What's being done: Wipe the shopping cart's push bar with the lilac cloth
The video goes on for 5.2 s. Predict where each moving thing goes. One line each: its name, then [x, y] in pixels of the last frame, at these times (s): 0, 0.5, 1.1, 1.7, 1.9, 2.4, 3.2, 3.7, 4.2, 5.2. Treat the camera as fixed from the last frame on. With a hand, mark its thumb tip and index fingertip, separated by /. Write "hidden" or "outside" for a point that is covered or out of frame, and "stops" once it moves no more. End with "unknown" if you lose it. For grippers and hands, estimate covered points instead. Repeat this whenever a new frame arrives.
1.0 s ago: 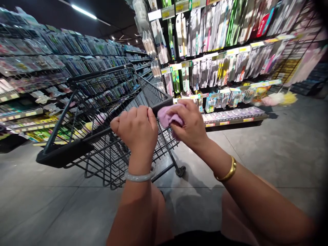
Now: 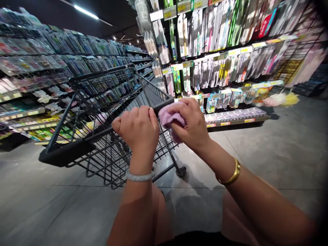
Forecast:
lilac cloth: [171, 117] [169, 117] [163, 115] [164, 132] [166, 136] stops
right hand: [173, 122]/[168, 114] [174, 122]/[169, 114] [166, 127]/[160, 120] [162, 137]/[159, 131] [163, 137]/[159, 131] [161, 140]/[160, 135] [161, 138]/[159, 133] [161, 141]/[159, 134] [162, 141]/[159, 134] [163, 144]/[159, 136]

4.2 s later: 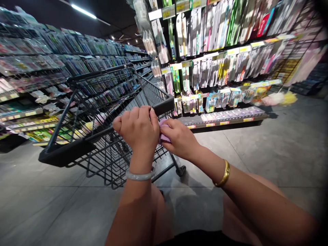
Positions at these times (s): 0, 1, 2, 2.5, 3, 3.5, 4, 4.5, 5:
lilac cloth: [165, 134] [164, 134] [164, 135] [164, 135] [164, 133] [164, 130] [166, 121] stops
right hand: [162, 140]/[159, 133] [163, 143]/[159, 135] [163, 143]/[159, 135] [163, 143]/[159, 135] [163, 139]/[159, 133] [164, 136]/[160, 131] [169, 129]/[163, 124] stops

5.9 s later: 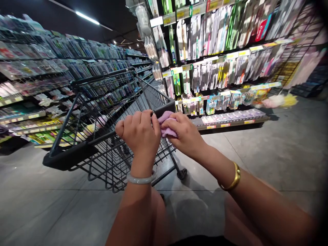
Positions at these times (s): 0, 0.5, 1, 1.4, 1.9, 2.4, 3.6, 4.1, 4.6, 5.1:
lilac cloth: [167, 124] [167, 122] [167, 123] [168, 122] [169, 120] [166, 123] [169, 104] [162, 110] [171, 106] [176, 109]
right hand: [169, 132]/[163, 127] [170, 131]/[164, 124] [170, 131]/[163, 126] [172, 130]/[165, 124] [173, 128]/[166, 121] [168, 132]/[162, 125] [170, 116]/[163, 107] [163, 121]/[157, 110] [170, 114]/[168, 104] [179, 108]/[176, 99]

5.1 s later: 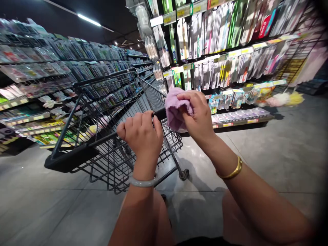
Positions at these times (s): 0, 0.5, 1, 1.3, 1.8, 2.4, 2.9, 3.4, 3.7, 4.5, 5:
lilac cloth: [177, 109] [176, 109] [175, 111] [170, 113] [169, 113] [176, 113] [175, 113] [173, 113] stops
right hand: [180, 109]/[177, 100] [176, 112]/[171, 105] [183, 111]/[173, 102] [178, 115]/[167, 108] [174, 117]/[165, 111] [181, 112]/[174, 107] [182, 113]/[174, 108] [179, 115]/[172, 110] [177, 118]/[170, 112] stops

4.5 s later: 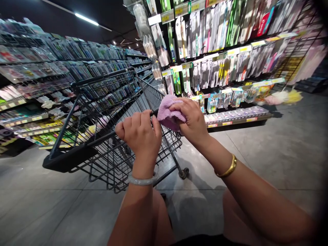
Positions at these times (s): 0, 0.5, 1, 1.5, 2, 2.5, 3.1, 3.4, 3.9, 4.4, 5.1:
lilac cloth: [170, 112] [170, 112] [170, 112] [170, 112] [173, 115] [175, 115] [173, 116] [177, 115] [170, 114] [177, 116] [177, 116]
right hand: [176, 117]/[170, 111] [176, 117]/[170, 111] [177, 117]/[170, 111] [176, 117]/[171, 111] [180, 114]/[173, 109] [182, 112]/[176, 108] [181, 113]/[175, 109] [183, 113]/[177, 108] [178, 116]/[172, 112] [183, 114]/[177, 109] [182, 114]/[177, 109]

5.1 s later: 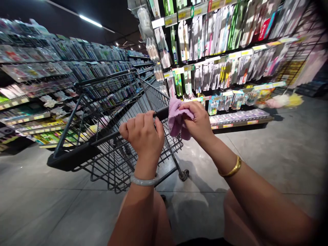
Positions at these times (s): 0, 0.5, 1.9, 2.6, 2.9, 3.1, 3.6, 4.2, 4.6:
lilac cloth: [179, 118] [180, 118] [179, 118] [178, 119] [178, 119] [178, 119] [178, 120] [171, 121] [175, 116]
right hand: [185, 116]/[179, 111] [185, 116]/[180, 111] [184, 116]/[180, 112] [182, 118]/[180, 114] [183, 119]/[180, 114] [183, 119]/[180, 114] [182, 120]/[181, 114] [174, 127]/[171, 123] [178, 119]/[176, 116]

